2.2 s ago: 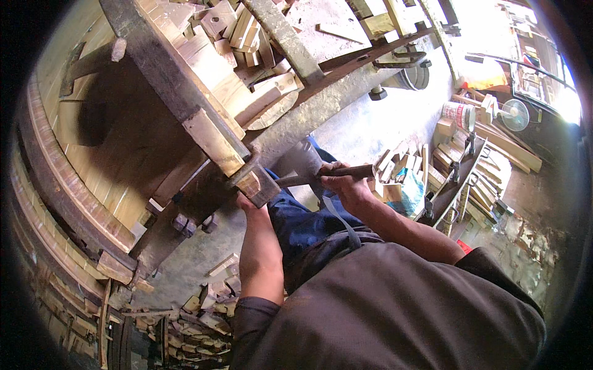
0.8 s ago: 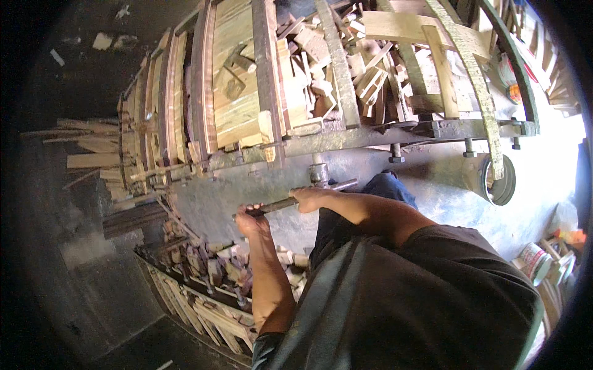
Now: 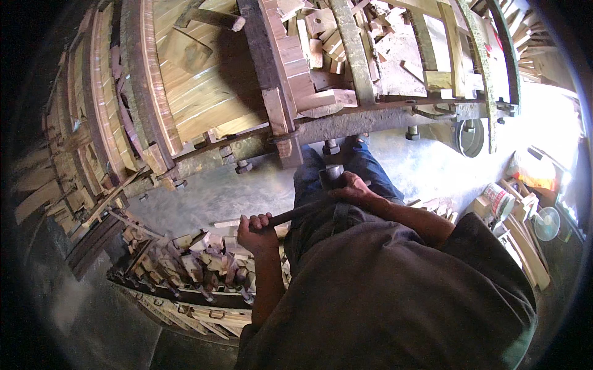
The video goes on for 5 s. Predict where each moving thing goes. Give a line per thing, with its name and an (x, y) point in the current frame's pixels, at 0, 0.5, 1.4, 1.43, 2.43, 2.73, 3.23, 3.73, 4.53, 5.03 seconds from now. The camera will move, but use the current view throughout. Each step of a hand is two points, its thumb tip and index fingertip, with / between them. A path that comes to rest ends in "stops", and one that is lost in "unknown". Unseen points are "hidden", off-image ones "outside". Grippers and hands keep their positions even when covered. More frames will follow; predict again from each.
metal T-handle socket wrench: (304, 209) (302, 195) (319, 187) (318, 187) (378, 196) (358, 193) (343, 180) (354, 176) (354, 171) (348, 183)
left hand: (242, 216)/(249, 222) (250, 210)/(259, 210) (253, 232)/(254, 204) (252, 233)/(255, 207) (332, 238)/(350, 216) (351, 227)/(365, 209) (379, 216)/(377, 208) (394, 220)/(388, 214) (402, 174)/(398, 170) (385, 187)/(377, 183)
right hand: (330, 193)/(332, 180) (331, 174)/(335, 159) (280, 224)/(286, 211) (268, 230)/(270, 219) (352, 257)/(349, 244) (369, 242)/(364, 240) (377, 221)/(382, 210) (409, 205)/(406, 203) (414, 161)/(413, 152) (425, 161)/(419, 160)

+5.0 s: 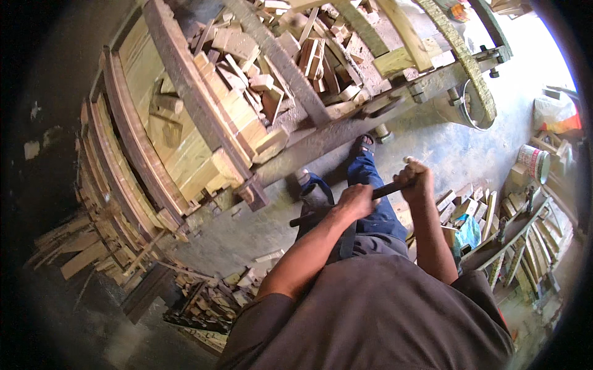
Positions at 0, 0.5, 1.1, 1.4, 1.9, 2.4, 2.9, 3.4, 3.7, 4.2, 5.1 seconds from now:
metal T-handle socket wrench: (335, 207) (341, 211) (300, 215) (313, 205) (307, 205) (291, 213) (301, 202) (297, 208) (275, 241) (310, 196) (306, 215)
left hand: (378, 200)/(370, 197) (349, 215)/(338, 220) (233, 239)/(240, 233) (262, 217)/(264, 212) (250, 218)/(253, 222) (237, 235)/(241, 236) (225, 250)/(231, 251) (219, 267)/(230, 266) (228, 269)/(242, 270) (249, 263)/(261, 269) (250, 240)/(254, 242)
right hand: (413, 159)/(406, 160) (354, 195)/(340, 197) (339, 185)/(339, 185) (341, 185)/(345, 186) (339, 184)/(334, 186) (329, 197)/(331, 188) (273, 239)/(266, 231) (275, 241)/(261, 232) (289, 244)/(276, 232) (324, 183)/(330, 177) (336, 186)/(335, 187)

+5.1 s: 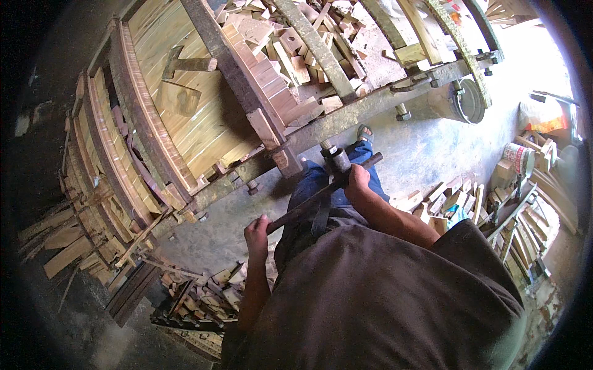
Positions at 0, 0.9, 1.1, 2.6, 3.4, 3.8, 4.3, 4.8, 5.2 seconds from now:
metal T-handle socket wrench: (323, 192) (328, 180) (322, 181) (324, 200) (334, 179) (327, 179) (317, 182) (311, 187) (316, 185)
left hand: (267, 218)/(270, 221) (283, 212)/(277, 209) (278, 215)/(272, 212) (284, 228)/(274, 229) (295, 194)/(289, 192) (288, 199)/(281, 196) (278, 207)/(273, 204) (266, 219)/(261, 216) (282, 214)/(274, 210)
right hand: (350, 165)/(348, 167) (346, 159)/(342, 161) (341, 162)/(340, 165) (351, 171)/(352, 172) (354, 164)/(355, 163) (347, 163)/(347, 163) (348, 164)/(347, 163) (348, 160)/(340, 166) (349, 152)/(346, 154)

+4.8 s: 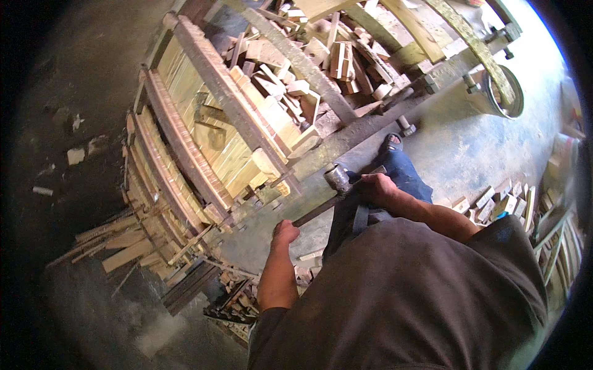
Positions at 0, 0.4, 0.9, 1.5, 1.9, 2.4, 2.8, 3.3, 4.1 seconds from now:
metal T-handle socket wrench: (332, 203) (336, 201) (316, 228) (309, 222) (306, 220) (294, 223) (287, 221) (283, 233) (300, 228)
left hand: (294, 230)/(291, 227) (306, 227)/(301, 223) (293, 244)/(292, 240) (294, 229)/(292, 224) (286, 234)/(285, 230) (269, 244)/(267, 243) (248, 256)/(243, 256) (254, 265)/(248, 264) (280, 242)/(277, 241)
right hand: (362, 178)/(356, 184) (366, 168)/(364, 170) (344, 209)/(342, 210) (311, 218)/(314, 215) (307, 224)/(309, 223) (328, 212)/(328, 211) (340, 191)/(339, 192) (311, 199)/(309, 205) (316, 217)/(315, 217)

